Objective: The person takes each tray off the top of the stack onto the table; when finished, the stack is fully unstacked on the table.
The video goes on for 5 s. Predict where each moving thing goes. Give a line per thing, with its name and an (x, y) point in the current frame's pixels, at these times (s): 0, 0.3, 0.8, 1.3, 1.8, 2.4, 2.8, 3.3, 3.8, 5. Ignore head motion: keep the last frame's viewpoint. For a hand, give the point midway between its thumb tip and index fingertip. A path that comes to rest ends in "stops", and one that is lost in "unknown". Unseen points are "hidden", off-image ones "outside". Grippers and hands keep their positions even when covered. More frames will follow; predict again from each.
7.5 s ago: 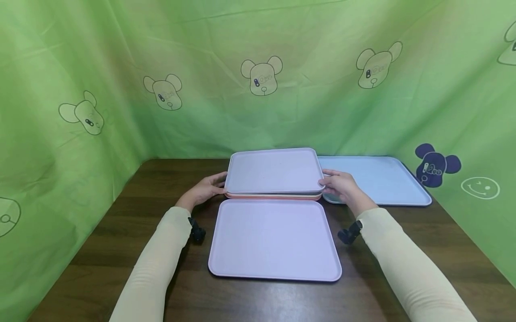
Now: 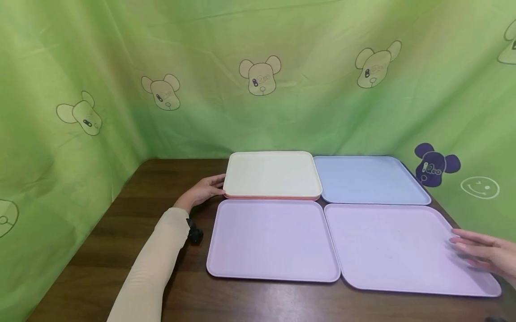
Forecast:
right hand: (471, 241) (444, 229) (403, 210) (369, 192) (351, 181) (341, 177) (335, 180) (331, 183) stops

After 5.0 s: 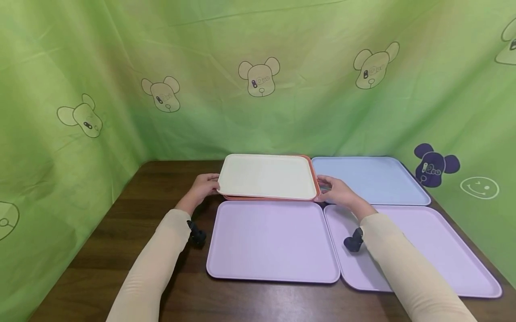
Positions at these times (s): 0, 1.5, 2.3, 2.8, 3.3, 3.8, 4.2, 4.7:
cream white tray: (267, 176) (259, 177) (240, 172) (222, 173) (200, 172) (183, 173) (174, 176) (175, 180)
left hand: (234, 181) (227, 182) (206, 180) (188, 184) (165, 188) (149, 188) (138, 191) (138, 191)

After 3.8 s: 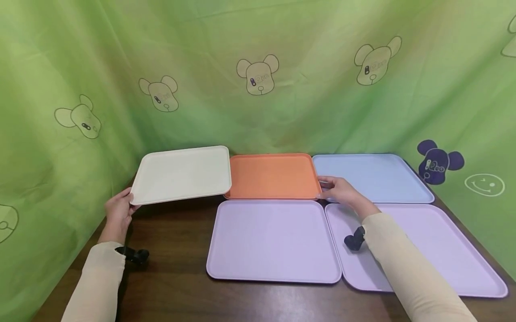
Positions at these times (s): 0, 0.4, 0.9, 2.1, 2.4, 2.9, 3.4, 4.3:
cream white tray: (182, 174) (173, 177) (174, 181) (178, 179) stops
left hand: (148, 189) (138, 192) (138, 192) (146, 195) (147, 194) stops

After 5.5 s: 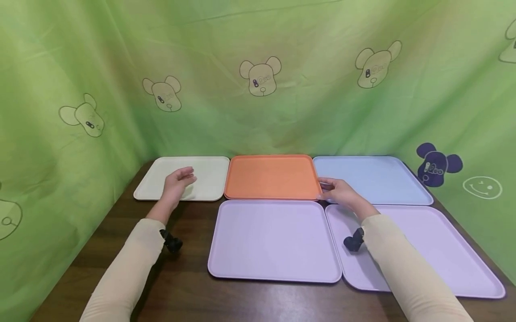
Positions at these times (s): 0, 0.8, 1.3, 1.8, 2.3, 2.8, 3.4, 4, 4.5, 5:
left hand: (207, 173) (240, 179) (243, 182) (243, 185) (243, 186) (241, 185) stops

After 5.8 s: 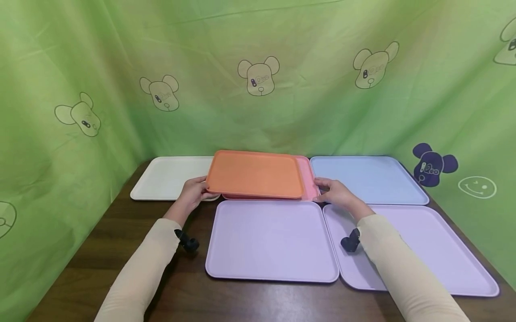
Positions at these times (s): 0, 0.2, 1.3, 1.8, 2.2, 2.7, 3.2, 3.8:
orange tray: (256, 174) (251, 172) (224, 172) (207, 175) (194, 181) (172, 193) (158, 211) (154, 225)
left hand: (223, 181) (219, 180) (189, 185) (172, 189) (154, 197) (130, 209) (112, 226) (107, 238)

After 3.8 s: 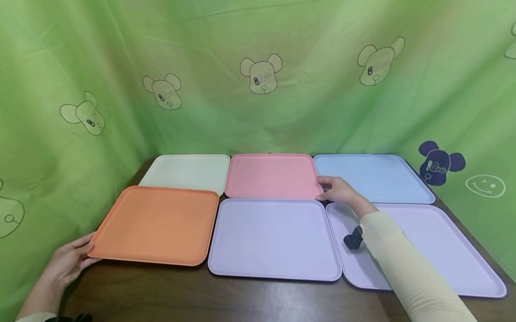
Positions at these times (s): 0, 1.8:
orange tray: (158, 224) (158, 234)
left hand: (112, 236) (118, 247)

